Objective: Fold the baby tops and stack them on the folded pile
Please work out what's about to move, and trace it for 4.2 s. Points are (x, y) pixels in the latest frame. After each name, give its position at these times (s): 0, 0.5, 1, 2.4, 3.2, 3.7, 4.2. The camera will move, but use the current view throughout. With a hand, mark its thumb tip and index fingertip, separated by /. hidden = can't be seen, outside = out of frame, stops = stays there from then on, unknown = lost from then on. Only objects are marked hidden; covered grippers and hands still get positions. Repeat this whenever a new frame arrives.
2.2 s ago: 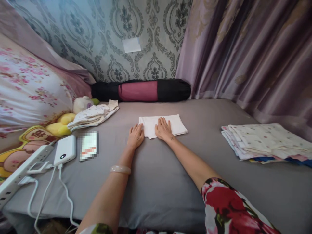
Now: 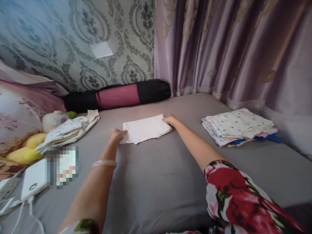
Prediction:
plain white folded baby garment: (146, 129) (146, 129) (159, 123) (245, 117) (239, 119) (236, 120) (236, 120)
left hand: (127, 132)/(124, 134) (127, 130)/(124, 132) (142, 114)/(138, 117) (224, 120)/(218, 123) (230, 128)/(227, 121) (230, 133)/(228, 125) (228, 134)/(226, 126)
right hand: (163, 120)/(164, 120) (163, 122)/(163, 120) (180, 113)/(179, 112) (272, 98)/(269, 96) (253, 108)/(251, 106) (248, 109)/(246, 111) (256, 111)/(254, 115)

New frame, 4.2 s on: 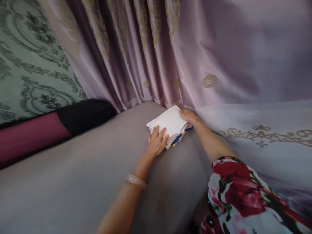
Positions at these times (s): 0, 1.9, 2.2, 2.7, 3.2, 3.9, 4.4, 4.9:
white baby top with cartoon print: outside outside outside outside outside outside outside (54, 170)
left hand: (166, 136)/(165, 129) (55, 182)/(52, 178) (55, 182)/(52, 179) outside/(10, 199) outside outside outside (23, 168)/(38, 164)
right hand: (180, 109)/(181, 112) (129, 131)/(130, 125) (91, 167)/(92, 160) (78, 179)/(82, 169) (77, 180)/(81, 170) (77, 180)/(81, 170) (79, 179)/(80, 170) (75, 164)/(74, 154)

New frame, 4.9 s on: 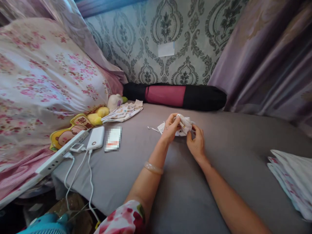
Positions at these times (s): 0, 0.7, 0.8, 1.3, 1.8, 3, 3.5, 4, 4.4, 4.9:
white baby top with cartoon print: (180, 125) (179, 127) (180, 128) (197, 144) (195, 147) (206, 138) (195, 142) (195, 142) (194, 141) (191, 142)
left hand: (181, 115)/(180, 117) (175, 116)/(175, 117) (174, 115)/(175, 117) (190, 125)/(185, 121) (192, 126)/(188, 129) (177, 122)/(178, 124) (170, 126)/(167, 130) (182, 130)/(184, 132) (179, 128)/(177, 133) (176, 127)/(175, 130)
right hand: (189, 131)/(190, 124) (189, 129)/(191, 130) (194, 126)/(197, 128) (208, 125)/(207, 127) (197, 129)/(193, 124) (228, 116)/(227, 119) (211, 127)/(210, 129) (211, 127)/(210, 129) (213, 127)/(213, 129) (211, 129)/(211, 132)

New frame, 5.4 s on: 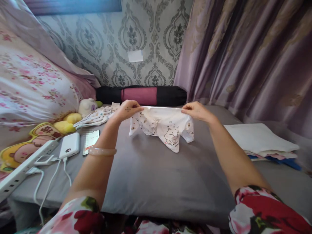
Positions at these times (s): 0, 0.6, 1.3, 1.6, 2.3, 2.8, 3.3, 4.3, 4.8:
white baby top with cartoon print: (162, 124) (158, 91) (162, 106) (162, 105) (162, 140) (161, 143) (159, 135) (158, 129) (158, 128)
left hand: (144, 109)/(139, 111) (141, 87)/(139, 89) (144, 88)/(143, 90) (140, 90)/(140, 92) (147, 121)/(148, 123) (151, 123)/(151, 124) (150, 116)/(149, 118) (133, 118)/(129, 121) (128, 124)/(126, 125)
right hand: (180, 110)/(182, 112) (180, 90)/(182, 93) (183, 86)/(182, 89) (184, 91)/(182, 93) (173, 122)/(173, 123) (169, 123)/(168, 123) (166, 117)/(167, 118) (182, 117)/(183, 123) (189, 126)/(189, 127)

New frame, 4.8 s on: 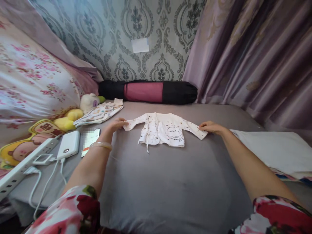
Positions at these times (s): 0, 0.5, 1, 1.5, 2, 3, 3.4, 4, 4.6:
right hand: (199, 129)/(198, 130) (203, 123)/(201, 123) (201, 121)/(201, 119) (161, 139)/(160, 135) (164, 132)/(163, 134) (163, 131)/(162, 135) (183, 148)/(180, 138) (181, 142)/(182, 137) (184, 146)/(183, 139)

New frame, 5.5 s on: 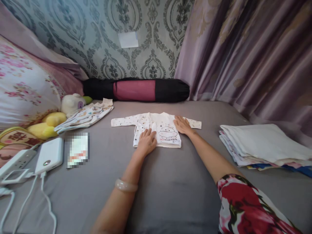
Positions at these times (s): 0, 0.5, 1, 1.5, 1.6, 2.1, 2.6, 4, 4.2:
left hand: (154, 139)/(156, 133) (150, 135)/(151, 131) (146, 138)/(148, 136) (148, 135)/(150, 136) (147, 135)/(147, 131) (148, 135)/(144, 132) (147, 136)/(146, 129) (150, 137)/(149, 130) (150, 139)/(156, 133)
right hand: (175, 120)/(175, 117) (162, 119)/(164, 114) (158, 117)/(158, 118) (152, 123)/(152, 122) (153, 121)/(153, 120) (155, 118)/(154, 117) (124, 122)/(124, 120) (145, 114)/(144, 113) (156, 112)/(152, 112)

